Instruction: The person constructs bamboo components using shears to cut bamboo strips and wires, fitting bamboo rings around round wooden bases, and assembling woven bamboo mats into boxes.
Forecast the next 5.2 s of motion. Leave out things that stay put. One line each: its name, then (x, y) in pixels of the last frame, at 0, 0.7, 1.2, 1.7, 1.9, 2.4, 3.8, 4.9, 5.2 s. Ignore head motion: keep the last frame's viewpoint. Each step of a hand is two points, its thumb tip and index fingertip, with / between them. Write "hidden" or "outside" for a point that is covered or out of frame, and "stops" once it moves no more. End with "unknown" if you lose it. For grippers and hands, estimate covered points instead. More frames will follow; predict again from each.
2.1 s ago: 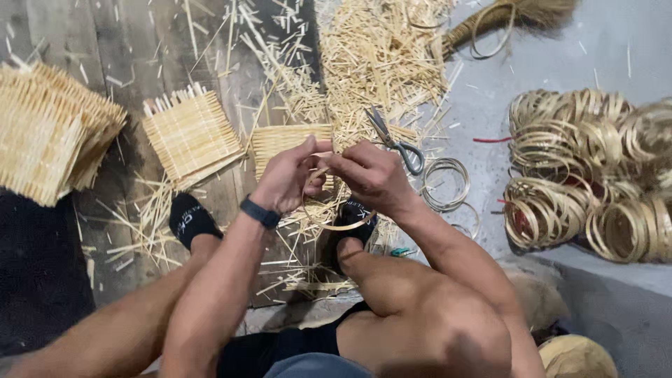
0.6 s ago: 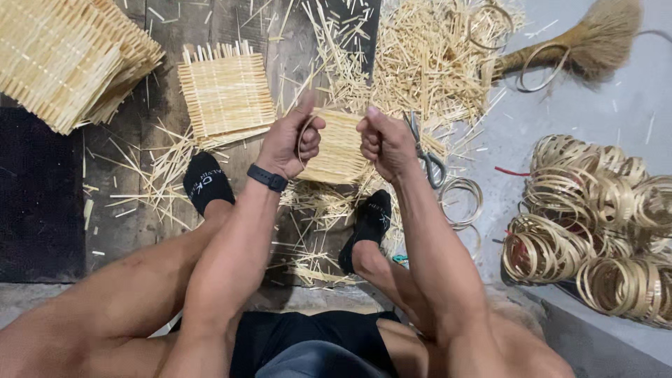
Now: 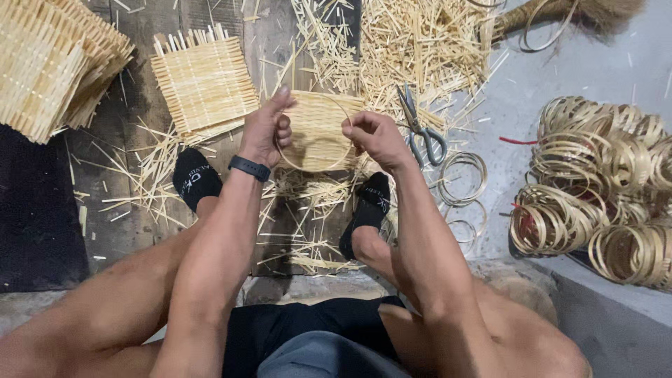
thin bamboo ring: (315, 133) (322, 137) (323, 141) (318, 150) (318, 142) (326, 142) hidden hidden hidden
small woven bamboo mat: (318, 131) (318, 131) (318, 131) (318, 131) (318, 131) (335, 130) (317, 134) (346, 134) (324, 122)
round wooden base with block handle: hidden hidden hidden hidden hidden hidden hidden (320, 108) (307, 130)
left hand: (287, 95)/(292, 111) (294, 130)/(287, 127) (295, 136)/(290, 132) (291, 133)/(289, 129) (329, 115)/(329, 108) (331, 111)/(331, 113) (301, 125)/(298, 128) (312, 133)/(316, 128) (306, 156)/(307, 140)
right hand: (347, 122)/(344, 128) (351, 134)/(356, 130) (350, 139)/(356, 136) (348, 149)/(351, 148) (318, 164)/(315, 177) (321, 169)/(316, 180) (318, 108)/(328, 111) (470, 125)/(489, 120) (412, 168)/(425, 155)

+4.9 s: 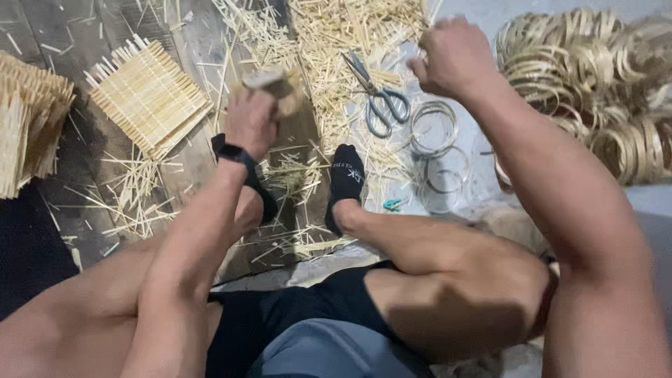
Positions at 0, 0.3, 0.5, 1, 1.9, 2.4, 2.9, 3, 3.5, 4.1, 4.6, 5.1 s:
small woven bamboo mat: (281, 97) (266, 106) (264, 105) (282, 88) (297, 97) (296, 103) (289, 101) (288, 100) (290, 107) (289, 104) (288, 107) hidden
round wooden base with block handle: (269, 87) (266, 114) (264, 114) (284, 104) (295, 106) (294, 109) (289, 106) (290, 108) (291, 113) (289, 109) (288, 112) (295, 117)
large metal shears: (375, 94) (373, 99) (371, 107) (341, 107) (332, 104) (340, 110) (339, 109) (333, 112) (328, 109) (335, 111) (340, 113) (362, 100)
left hand: (269, 114)/(270, 108) (272, 140)/(268, 123) (290, 118)/(267, 94) (304, 121)/(272, 89) (297, 120)/(282, 89) (290, 127)/(292, 93) (304, 129)/(295, 100) (306, 124)/(296, 100) (305, 131)/(303, 108) (304, 130)/(304, 110) (293, 130)/(287, 97) (299, 134)/(299, 105)
right hand: (416, 65)/(433, 55) (383, 129)/(393, 113) (381, 132)/(388, 114) (345, 120)/(359, 101) (345, 117)/(355, 100) (357, 121)/(364, 109) (354, 116)/(360, 105) (344, 125)/(359, 113) (343, 123)/(356, 107) (353, 122)/(360, 113) (353, 123)/(362, 111) (361, 115)/(374, 113)

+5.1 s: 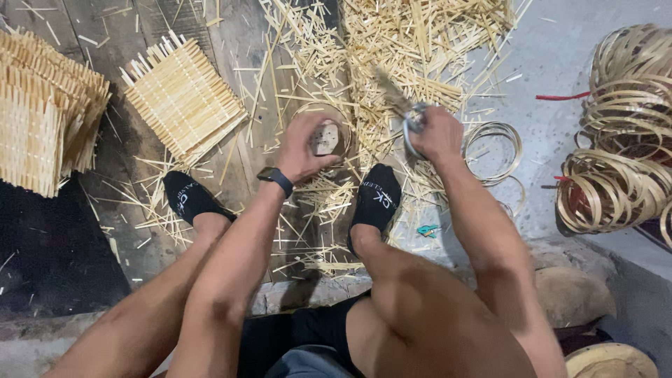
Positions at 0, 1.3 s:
large metal shears: (406, 110) (423, 110)
left hand: (326, 152)/(329, 122) (304, 165)/(303, 159)
right hand: (402, 128)/(418, 123) (347, 149)/(351, 153)

